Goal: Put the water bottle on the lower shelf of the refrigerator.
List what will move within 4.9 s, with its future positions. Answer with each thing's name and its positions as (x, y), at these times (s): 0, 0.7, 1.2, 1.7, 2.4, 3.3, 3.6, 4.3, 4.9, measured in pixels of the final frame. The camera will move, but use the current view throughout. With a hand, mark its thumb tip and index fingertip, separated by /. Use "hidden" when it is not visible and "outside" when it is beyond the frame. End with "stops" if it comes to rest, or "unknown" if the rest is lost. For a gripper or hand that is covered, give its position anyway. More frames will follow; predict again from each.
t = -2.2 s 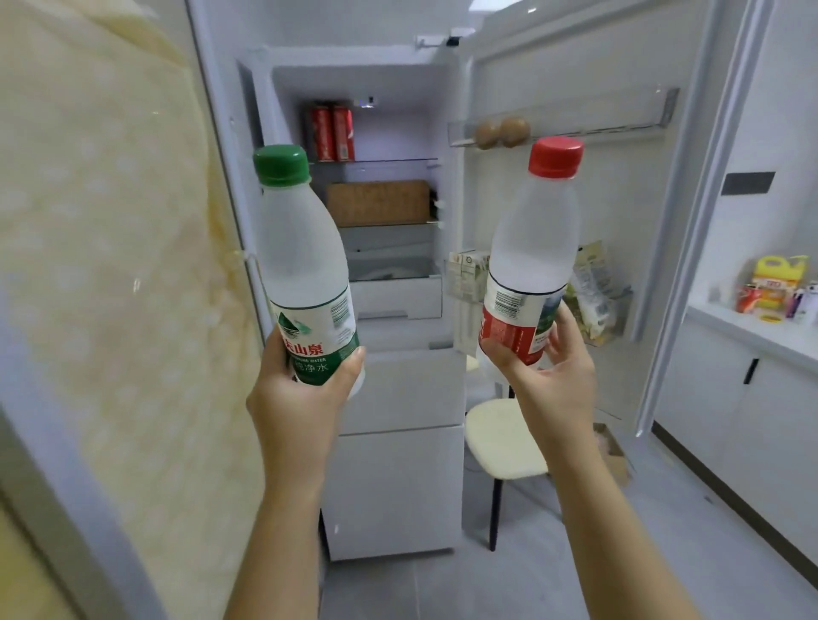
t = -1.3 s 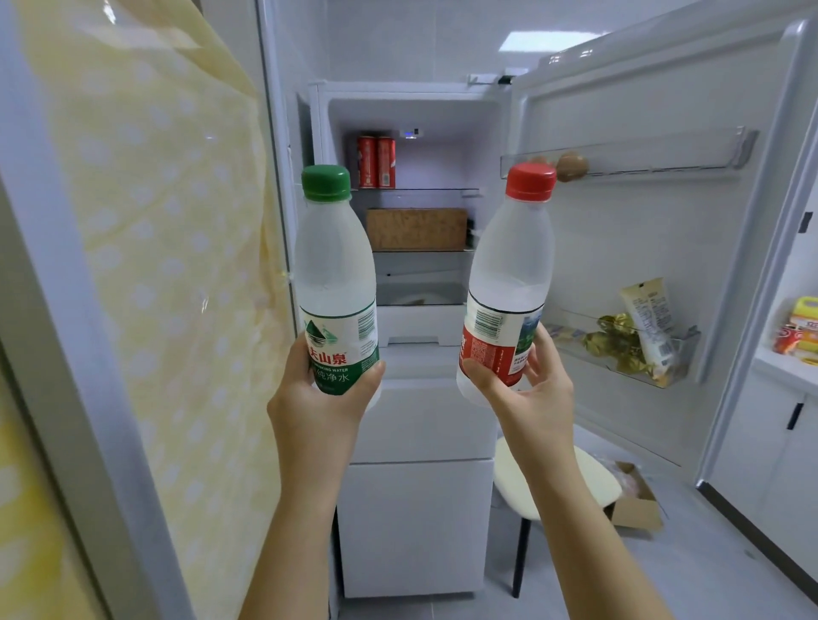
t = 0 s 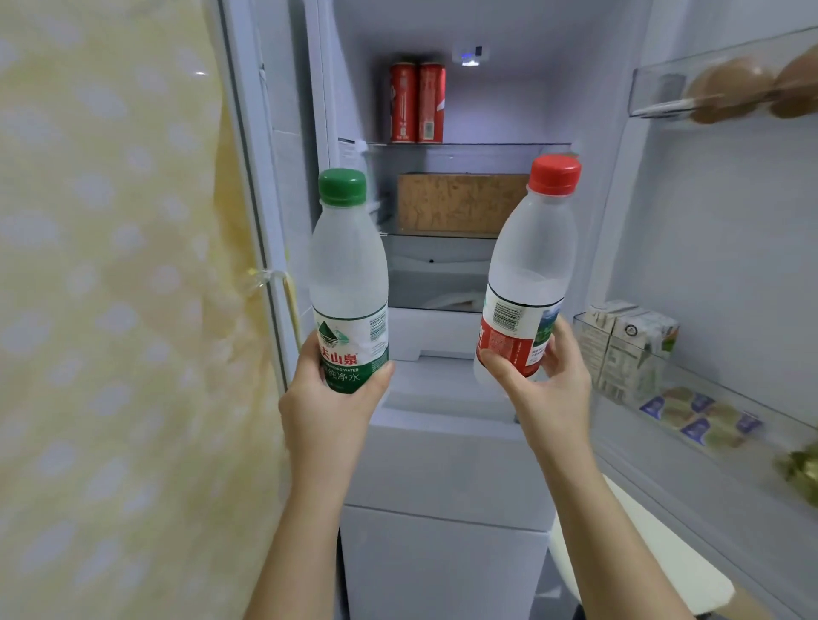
green-capped water bottle: (349, 288) (385, 285) (394, 301) (404, 320) (407, 322) (408, 282) (413, 260) (407, 279) (399, 266)
red-capped water bottle: (528, 275) (484, 276) (462, 302) (464, 324) (456, 322) stops
left hand: (389, 367)/(347, 334) (407, 334)/(379, 315) (412, 335)/(390, 323) (417, 355)/(399, 340) (416, 349)/(395, 334) (414, 261)/(408, 258) (419, 260)/(414, 244) (406, 309)/(419, 291) (414, 283)/(406, 268)
right hand: (483, 357)/(523, 307) (458, 329)/(491, 300) (442, 338)/(469, 317) (445, 357)/(471, 339) (453, 335)/(476, 319) (451, 293)/(453, 292) stops

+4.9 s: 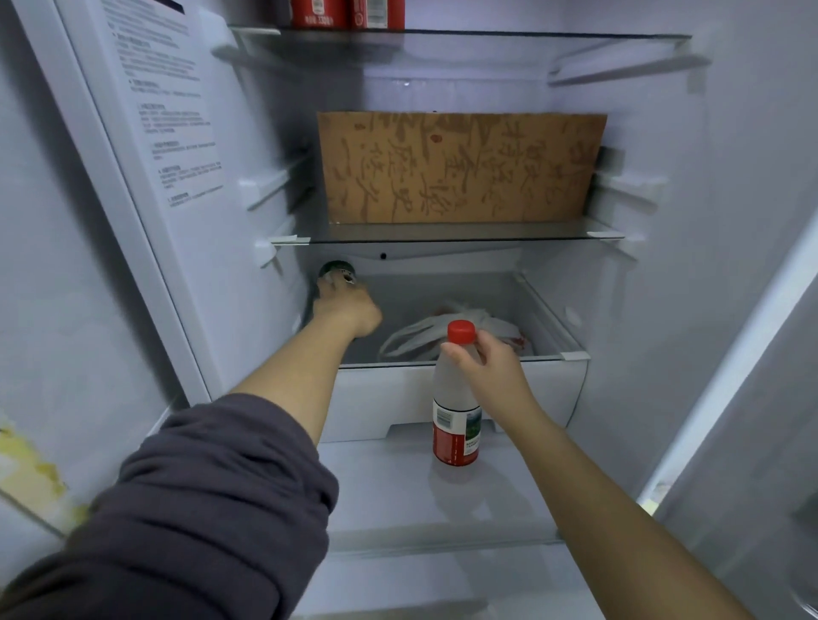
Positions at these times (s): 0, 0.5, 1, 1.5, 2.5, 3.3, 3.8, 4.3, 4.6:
red-capped water bottle: (458, 399) (459, 400) (465, 389) (453, 302) (372, 288) stops
left hand: (364, 307)/(347, 280) (346, 304)/(345, 272) (352, 302)/(344, 271) (350, 301)/(344, 270) (352, 292)/(347, 266) (346, 286)/(345, 267) (382, 322)/(362, 283) (493, 511)/(473, 448) outside
right hand: (445, 341)/(446, 339) (441, 344)/(449, 338) (452, 329)/(466, 340) (463, 275)/(470, 251) (371, 329)/(369, 279) (366, 323)/(375, 278) (417, 349)/(439, 306) (549, 550)/(561, 469) outside

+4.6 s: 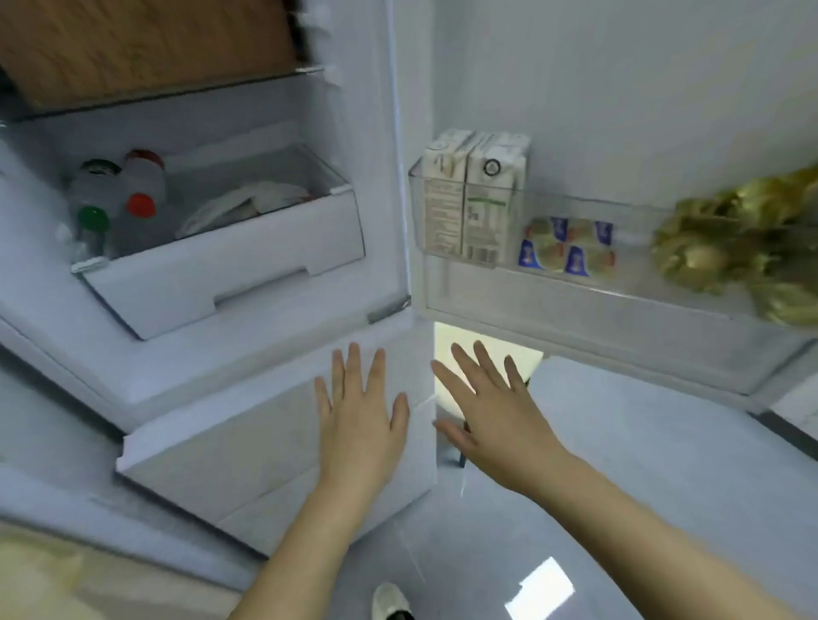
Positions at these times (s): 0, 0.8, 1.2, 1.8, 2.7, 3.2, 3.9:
left hand: (401, 384)/(374, 343) outside outside unknown
right hand: (439, 416)/(432, 359) outside outside unknown

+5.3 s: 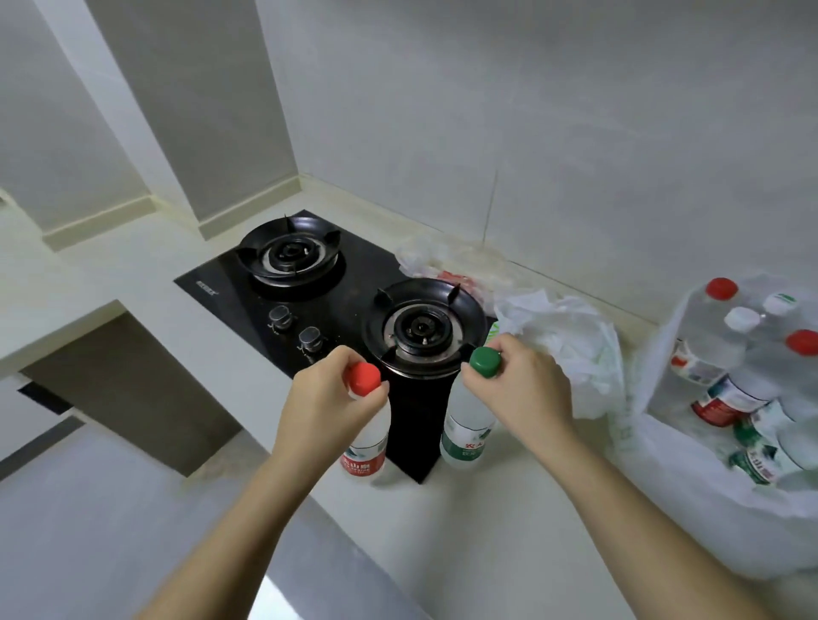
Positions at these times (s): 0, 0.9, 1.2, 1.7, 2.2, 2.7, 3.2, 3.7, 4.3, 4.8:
red-capped water bottle: (366, 428) (355, 442) (352, 438) (355, 440) (352, 441) (221, 501) outside hidden hidden hidden
green-capped water bottle: (470, 412) (472, 428) (473, 425) (481, 426) (482, 424) (397, 422) (113, 533) outside hidden hidden
left hand: (384, 383)/(368, 376) (367, 412)/(352, 401) (386, 453)/(339, 403) (385, 472)/(352, 428) (381, 470)/(346, 439) (272, 518)/(222, 504) outside unknown
right hand: (466, 362)/(486, 360) (470, 391)/(493, 391) (465, 427)/(490, 381) (455, 477)/(476, 429) (455, 471)/(473, 438) (367, 481)/(393, 432) outside/(130, 543) outside unknown

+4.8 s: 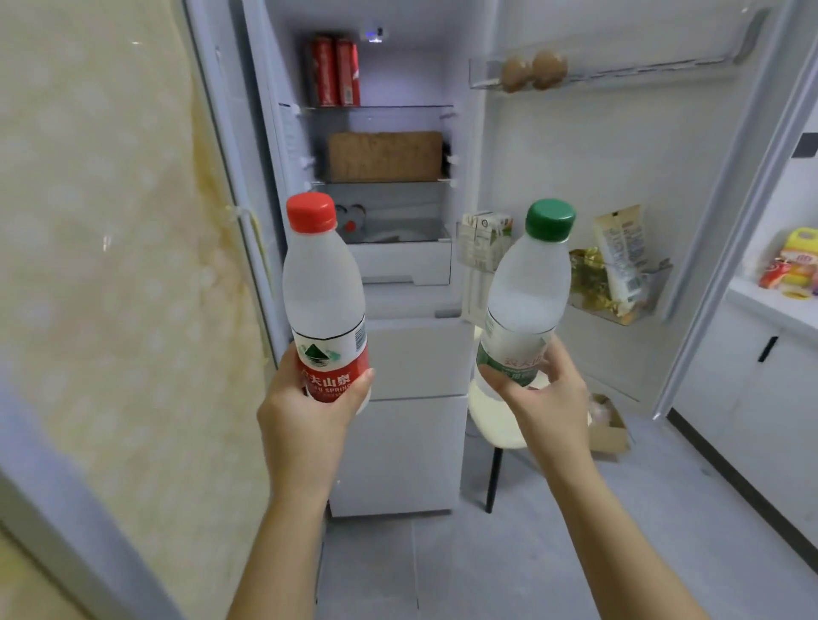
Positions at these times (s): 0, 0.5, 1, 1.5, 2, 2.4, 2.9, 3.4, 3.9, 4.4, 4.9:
red-capped water bottle: (325, 304) (293, 300) (305, 291) (347, 260) (357, 262) (347, 265) (351, 257) (356, 262) (355, 252) stops
green-capped water bottle: (525, 299) (465, 292) (455, 286) (465, 257) (448, 257) (423, 258) (412, 254) (398, 259) (394, 254) (391, 250) (388, 192)
left hand: (369, 376)/(328, 348) (332, 363)/(294, 334) (340, 351)/(306, 326) (378, 305)/(351, 287) (387, 296)/(361, 284) (373, 291)/(348, 283) (366, 276)/(351, 268) (366, 282)/(352, 274) (360, 256)/(338, 245) (361, 229)/(359, 222) (361, 228)/(357, 221)
right hand: (484, 371)/(512, 328) (429, 360)/(458, 318) (422, 350)/(443, 316) (439, 303)/(456, 276) (432, 294)/(445, 272) (408, 289)/(420, 271) (388, 274)/(406, 262) (383, 282)/(397, 270) (391, 257)/(408, 247) (384, 226)/(393, 231) (390, 168)/(396, 173)

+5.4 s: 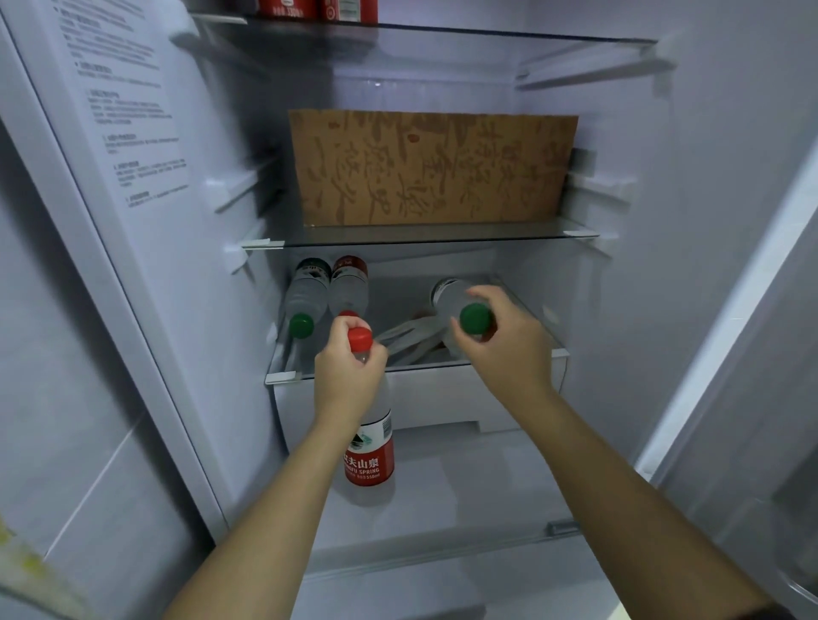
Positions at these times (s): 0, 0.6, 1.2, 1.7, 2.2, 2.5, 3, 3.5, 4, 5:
red-capped water bottle: (367, 414) (368, 410) (377, 342) (404, 287) (404, 299) (401, 292) (391, 283) (389, 284) (389, 283) (420, 318)
green-capped water bottle: (458, 304) (439, 287) (441, 286) (442, 284) (444, 283) (444, 283) (425, 283) (423, 284) (424, 283) (465, 315)
left hand: (378, 341)/(370, 326) (377, 342)/(370, 329) (373, 267)/(371, 274) (434, 262)/(422, 271) (424, 336)/(416, 283) (421, 335)/(412, 283) (408, 323)/(392, 269) (411, 323)/(390, 269) (416, 340)/(393, 269) (557, 617)/(519, 519)
right hand: (452, 319)/(466, 293) (439, 318)/(445, 281) (440, 321)/(450, 283) (442, 321)/(452, 281) (443, 320)/(453, 283) (440, 320)/(451, 282) (418, 317)/(442, 280) (415, 315)/(438, 278) (405, 322)/(439, 277) outside/(617, 594)

